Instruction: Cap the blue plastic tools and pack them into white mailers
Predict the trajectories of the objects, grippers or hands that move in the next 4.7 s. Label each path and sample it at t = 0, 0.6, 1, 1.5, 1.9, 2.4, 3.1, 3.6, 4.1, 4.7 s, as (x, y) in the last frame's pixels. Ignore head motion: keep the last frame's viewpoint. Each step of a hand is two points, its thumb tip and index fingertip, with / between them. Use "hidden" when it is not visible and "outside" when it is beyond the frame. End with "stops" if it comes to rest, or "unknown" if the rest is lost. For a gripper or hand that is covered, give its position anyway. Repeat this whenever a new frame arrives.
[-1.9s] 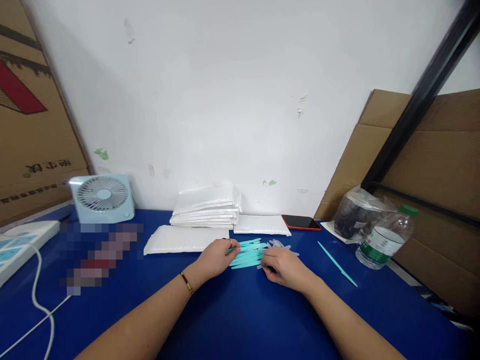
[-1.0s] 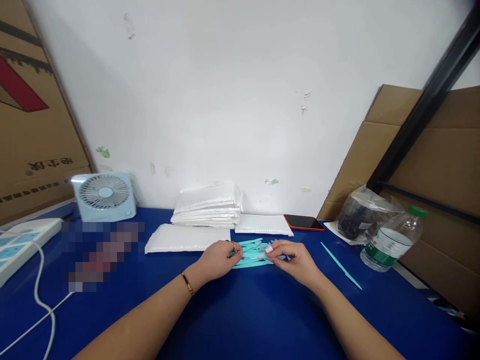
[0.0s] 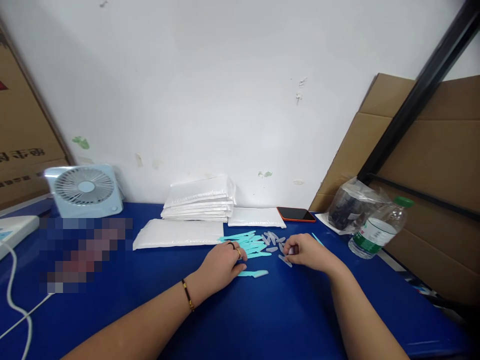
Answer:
bunch of blue plastic tools: (247, 244) (247, 244) (247, 244) (247, 244) (247, 244) (247, 244) (247, 244) (255, 254) stops
clear plastic cap: (286, 261) (281, 257) (277, 262) (266, 268) (272, 274) stops
left hand: (245, 266)/(247, 263) (243, 261)/(239, 264) (243, 262)/(240, 264) (245, 269)/(242, 270) (253, 275)/(252, 266) (251, 275)/(250, 268) (251, 271)/(252, 261) (252, 271)/(250, 269) unknown
right hand: (288, 258)/(286, 256) (287, 261)/(280, 260) (283, 264)/(280, 264) (272, 271)/(270, 267) (278, 249)/(274, 252) (276, 249)/(272, 252) (298, 260)/(291, 257) (288, 253)/(284, 254) (280, 258)/(277, 255) (277, 261)/(273, 260)

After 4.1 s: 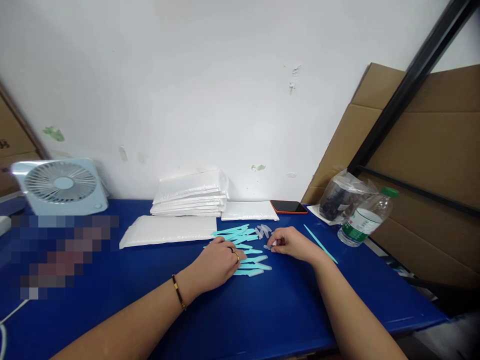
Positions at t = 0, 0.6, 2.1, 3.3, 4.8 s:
right hand: (272, 250)/(269, 248) (269, 254)/(265, 253) (272, 244)/(271, 246) (261, 253)/(265, 251) (283, 238)/(276, 237)

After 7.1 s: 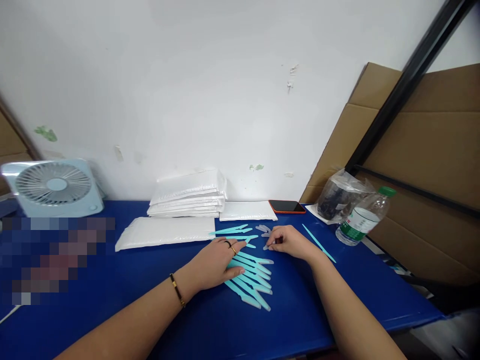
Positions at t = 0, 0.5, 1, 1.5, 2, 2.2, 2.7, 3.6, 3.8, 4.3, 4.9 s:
clear plastic cap: (266, 247) (261, 245) (255, 245) (256, 246) (252, 249) (251, 245) hidden hidden hidden hidden hidden
left hand: (245, 270)/(249, 243) (249, 271)/(249, 250) (245, 267)/(249, 250) (243, 266)/(250, 251) (243, 266)/(249, 252) (243, 266)/(249, 245) (245, 269)/(246, 249) (249, 281)/(252, 253) (245, 263)/(247, 241) (241, 265)/(243, 245) (239, 257)/(241, 234)
right hand: (269, 248)/(267, 247) (267, 244)/(262, 247) (262, 246)/(258, 247) (264, 243)/(260, 247) (258, 247)/(255, 250) (265, 237)/(261, 237) (267, 237)/(265, 237) (257, 243)/(253, 243) (264, 230)/(260, 229) (264, 234)/(260, 236) (269, 226)/(266, 224)

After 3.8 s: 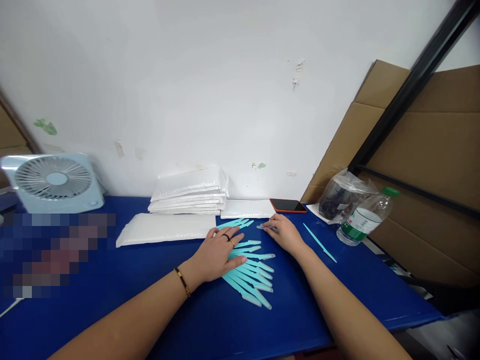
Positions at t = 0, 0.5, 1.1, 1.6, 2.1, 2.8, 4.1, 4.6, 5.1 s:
clear plastic cap: hidden hidden (265, 226) (263, 235) (258, 239) hidden hidden hidden hidden
left hand: (247, 261)/(248, 239) (242, 263)/(245, 243) (240, 255)/(242, 232) (242, 266)/(245, 237) (243, 261)/(246, 233) (243, 266)/(248, 236) (242, 269)/(246, 234) (244, 279)/(248, 236) (251, 279)/(250, 254)
right hand: (265, 229)/(261, 227) (265, 233)/(261, 234) (270, 225)/(267, 222) (266, 235)/(264, 235) (264, 234)/(261, 234) (268, 236)/(264, 236) (270, 236)/(269, 234) (261, 235)/(260, 236) (259, 286)/(253, 250)

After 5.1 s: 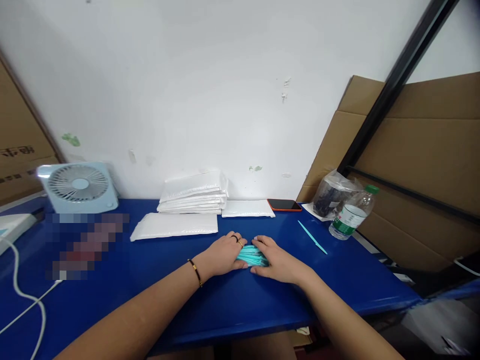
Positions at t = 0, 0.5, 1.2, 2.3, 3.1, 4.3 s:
bunch of blue plastic tools: (251, 256) (252, 254) (258, 264) (265, 264) (292, 249) hidden
white bubble mailer: (175, 225) (175, 225) (175, 225) (171, 227) (228, 259) (230, 250)
left hand: (249, 266)/(248, 246) (247, 261)/(247, 254) (250, 254)/(250, 253) (202, 232)/(207, 227) (203, 271)/(194, 226) (244, 257)/(253, 240)
right hand: (256, 272)/(251, 243) (263, 260)/(253, 250) (252, 272)/(252, 263) (252, 276)/(263, 275) (283, 261)/(294, 267) (274, 256)/(253, 231)

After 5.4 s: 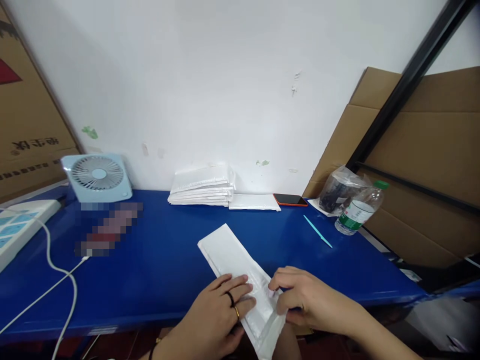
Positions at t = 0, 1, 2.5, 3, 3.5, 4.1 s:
white bubble mailer: (241, 285) (289, 231) (254, 199) stops
white bubble mailer: (200, 177) (200, 177) (197, 173) (167, 169) (227, 244) (232, 233)
right hand: (282, 317)/(281, 321) (310, 224)/(311, 224) (210, 155)/(209, 155) (182, 115)/(183, 120) (265, 236)/(252, 234) (298, 245)/(285, 228)

